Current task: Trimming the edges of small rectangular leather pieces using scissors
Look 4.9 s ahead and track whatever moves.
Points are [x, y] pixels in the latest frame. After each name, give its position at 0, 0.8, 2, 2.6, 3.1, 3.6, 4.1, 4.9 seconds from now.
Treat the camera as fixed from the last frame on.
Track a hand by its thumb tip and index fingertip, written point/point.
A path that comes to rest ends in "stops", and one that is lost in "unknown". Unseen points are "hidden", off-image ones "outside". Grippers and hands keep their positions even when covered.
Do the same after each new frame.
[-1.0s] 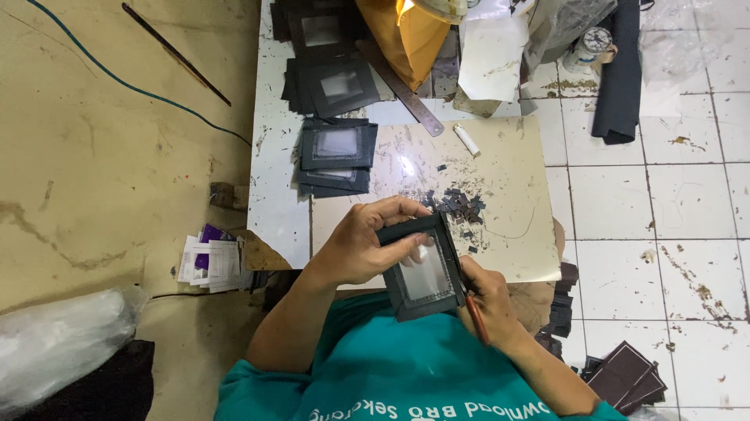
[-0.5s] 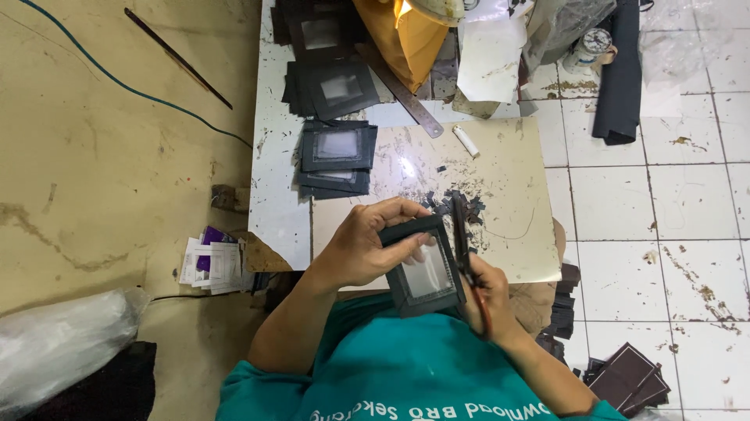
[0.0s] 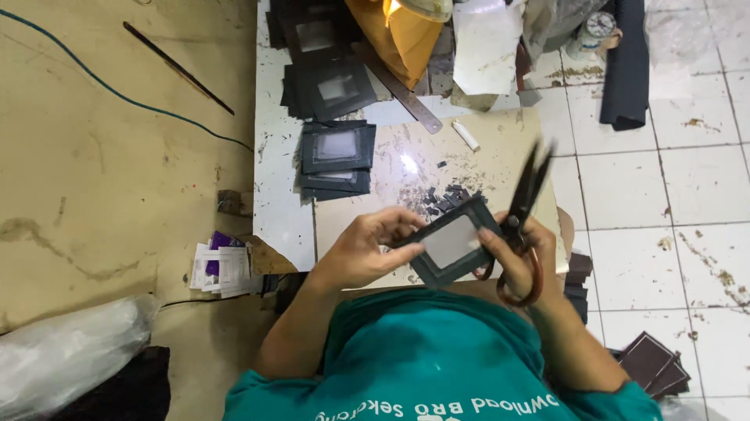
black leather frame with clear window: [452, 242] [452, 249] [451, 239] [419, 261] [423, 259] [426, 258] [381, 171] [341, 150]
large scissors with red-brown handles: [517, 228] [524, 242] [500, 235] [490, 232] [469, 274] [471, 276] [482, 230] [484, 228]
left hand: [421, 250]/[424, 227] [444, 224]/[448, 214] [447, 218]/[450, 212] [428, 234]/[440, 210] [424, 234]/[437, 204] [424, 230]/[436, 204] [360, 147]/[363, 140] [336, 158]/[291, 129]
right hand: [475, 231]/[482, 228] [513, 243]/[532, 229] [468, 237]/[472, 219] [450, 235]/[456, 230] [450, 278]/[449, 282] [456, 279]/[452, 285] [471, 224]/[464, 237] [470, 225]/[460, 237]

